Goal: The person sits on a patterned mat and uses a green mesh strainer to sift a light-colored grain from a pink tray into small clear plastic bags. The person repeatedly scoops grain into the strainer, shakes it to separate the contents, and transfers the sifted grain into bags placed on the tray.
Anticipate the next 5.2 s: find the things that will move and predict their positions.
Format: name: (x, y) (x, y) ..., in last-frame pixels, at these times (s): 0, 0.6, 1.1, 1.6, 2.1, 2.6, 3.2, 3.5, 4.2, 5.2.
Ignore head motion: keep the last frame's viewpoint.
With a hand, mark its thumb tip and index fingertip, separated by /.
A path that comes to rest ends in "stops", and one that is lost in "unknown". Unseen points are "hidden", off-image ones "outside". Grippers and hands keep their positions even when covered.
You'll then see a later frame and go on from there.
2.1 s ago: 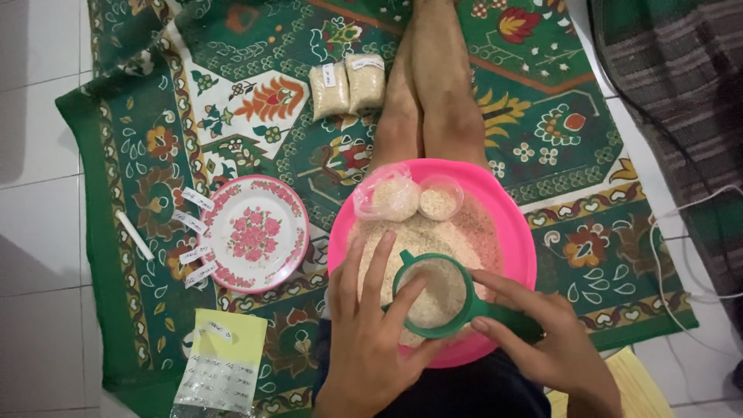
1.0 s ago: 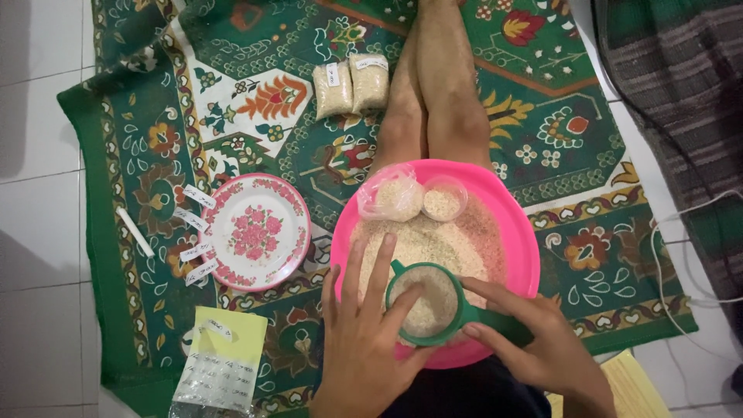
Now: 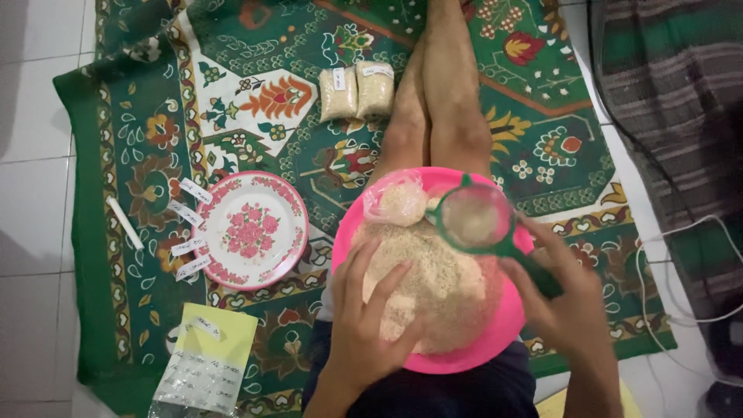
green mesh strainer: (478, 223) (471, 197) (475, 223) (433, 267) stops
small clear plastic cup: (445, 207) (445, 207) (445, 207) (445, 207) (442, 205) (430, 210) hidden hidden (459, 225) (459, 225)
left hand: (426, 311)/(408, 266) (411, 296)/(403, 279) (407, 296)/(397, 294) (358, 239)/(352, 221) (381, 186)/(377, 182) (380, 185)/(377, 181) (379, 179)/(378, 178) (378, 184)/(379, 179) (388, 201)/(374, 185) (376, 193)/(378, 194)
right hand: (502, 269)/(517, 218) (498, 232)/(493, 208) (501, 269)/(515, 234) (461, 238)/(464, 223) (426, 225)/(442, 175) (420, 235)/(444, 164) (396, 226)/(391, 177) (392, 224)/(380, 182) (459, 231)/(462, 220) (419, 183)/(424, 133)

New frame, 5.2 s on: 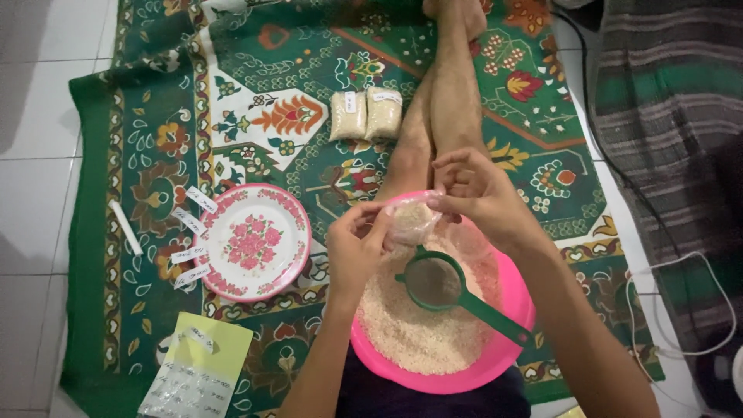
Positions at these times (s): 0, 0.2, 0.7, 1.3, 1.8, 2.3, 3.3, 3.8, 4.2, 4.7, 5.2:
green mesh strainer: (441, 284) (441, 284) (437, 275) (391, 277) (408, 283) (399, 283) (418, 272) (411, 285) (416, 282) (420, 277) (425, 275)
left hand: (389, 211)/(390, 212) (392, 211)/(383, 198) (361, 274)/(361, 260) (351, 285)/(346, 254) (351, 280)/(349, 252) (344, 282)/(344, 256) (381, 263)/(381, 235) (368, 270)/(375, 251) (368, 269)/(386, 254) (370, 271)/(385, 256) (373, 274)/(388, 256)
right hand: (429, 204)/(436, 160) (460, 240)/(467, 217) (454, 308)/(460, 247) (435, 310)/(394, 281) (435, 304)/(427, 282) (427, 303)/(412, 290) (445, 301)/(437, 285) (433, 313)/(436, 275) (462, 304)/(428, 301) (449, 302)/(442, 291) (449, 308)/(452, 289)

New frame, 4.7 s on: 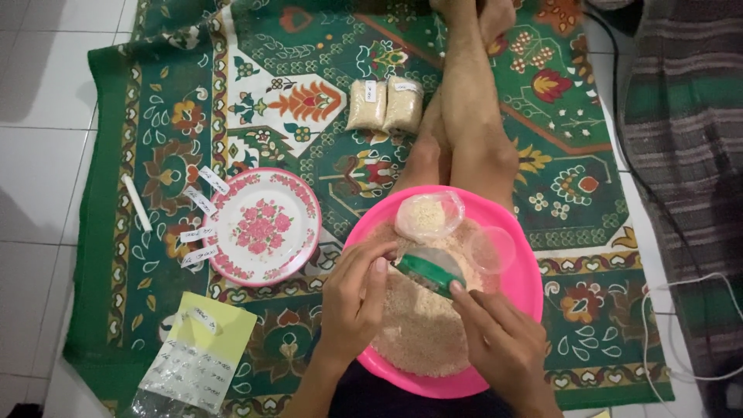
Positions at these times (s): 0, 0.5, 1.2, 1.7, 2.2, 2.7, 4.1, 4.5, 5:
green mesh strainer: (431, 272) (436, 271) (439, 298) (441, 302) (445, 320) (444, 320) (437, 307) stops
left hand: (381, 262)/(397, 247) (383, 264)/(400, 248) (371, 269)/(395, 252) (431, 346)/(412, 259) (461, 359)/(430, 275) (455, 360)/(430, 277) (436, 301)/(431, 311) (431, 297)/(425, 298) (417, 299)/(420, 300)
right hand: (460, 300)/(454, 288) (459, 307)/(464, 287) (464, 329)/(466, 279) (464, 335)/(467, 276) (436, 376)/(439, 299) (451, 373)/(453, 308) (459, 349)/(466, 294) stops

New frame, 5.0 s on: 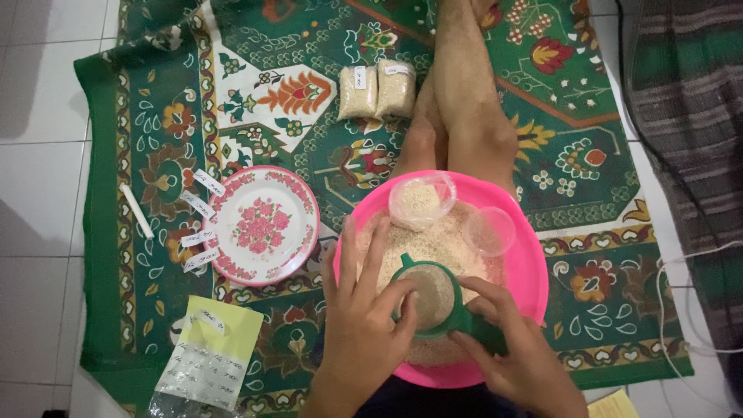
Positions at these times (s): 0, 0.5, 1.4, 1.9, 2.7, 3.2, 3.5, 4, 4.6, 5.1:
green mesh strainer: (431, 300) (431, 301) (431, 302) (434, 305) (434, 313) (464, 289) (460, 290) (449, 303) stops
left hand: (405, 293)/(408, 294) (429, 298)/(420, 308) (418, 291)/(417, 299) (367, 297)/(376, 297) (397, 294)/(402, 303) (276, 224)/(275, 231) (279, 230)/(270, 217) (463, 348)/(457, 300) (475, 339)/(445, 314) (453, 345)/(455, 316)
right hand: (454, 339)/(460, 282) (453, 340)/(455, 285) (455, 336)/(456, 283) (457, 337)/(462, 282) (457, 347)/(459, 287) (492, 329)/(495, 277) (488, 329)/(490, 277) (481, 343)/(488, 285) (476, 339)/(482, 281) (479, 340)/(482, 281)

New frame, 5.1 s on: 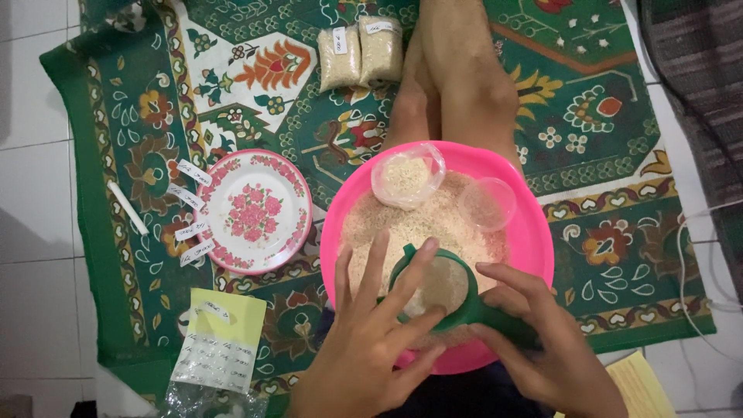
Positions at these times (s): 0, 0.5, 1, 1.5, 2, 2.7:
left hand: (445, 342)/(446, 310) (435, 329)/(421, 302) (446, 341)/(444, 308) (442, 333)/(419, 316) (442, 335)/(428, 302) (431, 330)/(427, 320)

